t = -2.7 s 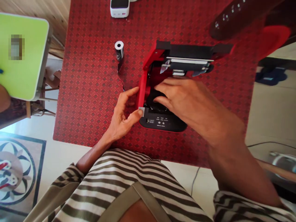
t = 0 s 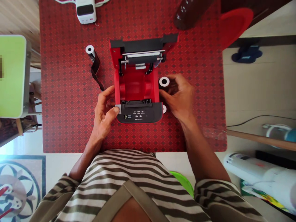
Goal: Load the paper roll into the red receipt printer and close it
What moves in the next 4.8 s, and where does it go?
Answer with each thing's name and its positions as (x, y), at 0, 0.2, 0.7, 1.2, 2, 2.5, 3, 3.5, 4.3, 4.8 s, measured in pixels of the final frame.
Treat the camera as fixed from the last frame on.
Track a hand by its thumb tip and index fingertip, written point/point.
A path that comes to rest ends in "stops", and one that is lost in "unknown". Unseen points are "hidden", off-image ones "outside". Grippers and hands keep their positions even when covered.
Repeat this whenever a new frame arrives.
red and black receipt printer: (138, 86) (138, 85) (138, 86) (137, 86) (136, 85) (135, 84) (137, 85) (136, 86) (136, 90) (139, 92)
black paper roll with wide core: (164, 83) (174, 80) (212, 97) (142, 95) (134, 90) (133, 91) (134, 89) (130, 92) (134, 92) hidden
left hand: (118, 109)/(116, 88) (118, 109)/(116, 88) (119, 108)/(117, 89) (120, 109)/(118, 90) (120, 109)/(119, 91) (121, 109)/(119, 90) (121, 109)/(118, 90) (121, 109)/(118, 93) (121, 50)/(114, 67) (124, 99)/(118, 81)
right hand: (153, 89)/(159, 81) (162, 86)/(168, 80) (203, 113)/(183, 98) (144, 101)/(138, 93) (140, 92)/(133, 93) (144, 90)/(135, 95) (140, 88)/(131, 95) (137, 99)/(125, 101) (148, 115)/(131, 113) (149, 116)/(133, 106)

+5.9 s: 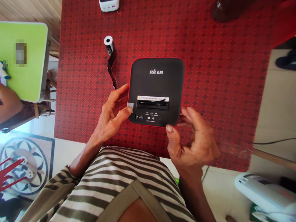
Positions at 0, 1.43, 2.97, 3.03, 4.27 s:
red and black receipt printer: (156, 91) (156, 84) hidden (155, 83) (155, 84)
black paper roll with wide core: hidden (152, 91) (190, 85) (216, 79) (184, 85)
right hand: (164, 125)/(191, 104) (158, 89)/(151, 90) (175, 98)/(176, 74) (196, 96)/(208, 70) (182, 105)/(188, 97)

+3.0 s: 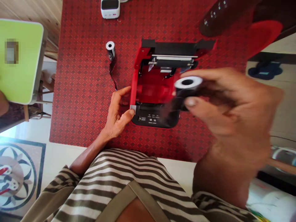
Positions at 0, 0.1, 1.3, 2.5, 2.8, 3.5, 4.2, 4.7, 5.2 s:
black paper roll with narrow core: hidden hidden (177, 115) (180, 112) (152, 98) (152, 95) (152, 91) stops
black paper roll with wide core: (187, 89) (210, 85) (183, 90) stops
right hand: (176, 101)/(178, 79) (196, 99)/(205, 77) (178, 108)/(183, 101) (164, 121)/(162, 102) (153, 99)/(147, 99) (149, 99)/(147, 98) (150, 92)/(145, 91) (156, 107)/(147, 108) (157, 101)/(154, 112)

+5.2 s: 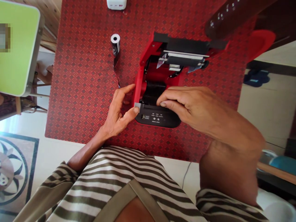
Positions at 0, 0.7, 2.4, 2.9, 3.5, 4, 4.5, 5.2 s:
red and black receipt printer: (162, 84) (162, 84) (164, 86) (165, 93) (164, 94) stops
left hand: (137, 110)/(137, 86) (137, 110)/(137, 87) (147, 122)/(157, 112) (149, 125)/(152, 113) (144, 96)/(135, 75) (142, 96)/(136, 78) (140, 105)/(136, 84) (140, 106)/(134, 83)
right hand: (161, 100)/(157, 111) (163, 102)/(157, 107) (206, 69)/(200, 30) (187, 108)/(167, 98) (178, 111)/(169, 101) (178, 116)/(173, 104) (178, 126)/(176, 112) (171, 127)/(166, 112)

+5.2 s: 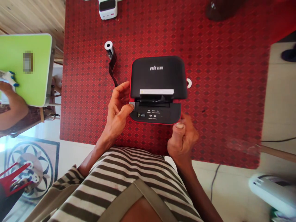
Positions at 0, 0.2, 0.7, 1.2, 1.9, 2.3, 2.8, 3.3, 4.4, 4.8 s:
red and black receipt printer: (157, 90) (155, 87) (157, 82) (156, 83) (156, 82) (155, 83) stops
black paper roll with narrow core: (151, 86) (151, 86) (151, 86) (150, 85) (164, 88) (209, 108) (180, 104) stops
black paper roll with wide core: (189, 84) (189, 84) (189, 84) (189, 84) (189, 84) (189, 84) (189, 84) (186, 84) (168, 92) (135, 85)
left hand: (135, 105)/(129, 84) (135, 105)/(129, 84) (134, 106)/(130, 86) (134, 106)/(131, 87) (134, 108)/(131, 87) (133, 108)/(129, 86) (132, 107)/(128, 85) (132, 108)/(129, 85) (145, 115)/(148, 96) (136, 113)/(144, 101)
right hand: (174, 124)/(168, 108) (176, 123)/(167, 108) (154, 90)/(145, 90) (144, 83)/(142, 83) (164, 93)/(162, 84) (193, 108)/(203, 103) (172, 112)/(174, 98) (171, 91)/(176, 82) (168, 106)/(169, 87) (160, 94)/(151, 94)

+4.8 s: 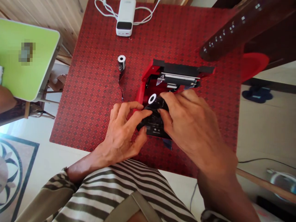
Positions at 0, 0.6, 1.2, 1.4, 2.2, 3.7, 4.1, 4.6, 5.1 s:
red and black receipt printer: (164, 99) (164, 99) (164, 99) (164, 101) (161, 107) (161, 107) (160, 107) (159, 103) (162, 99)
left hand: (142, 124)/(152, 115) (146, 111)/(151, 114) (153, 118)/(158, 120) (154, 121)/(156, 126) (159, 123)/(160, 124) (141, 116)/(141, 95) (140, 114)/(140, 95) (140, 114)/(138, 94) (141, 117)/(139, 98)
right hand: (164, 109)/(156, 108) (157, 104)/(153, 106) unknown

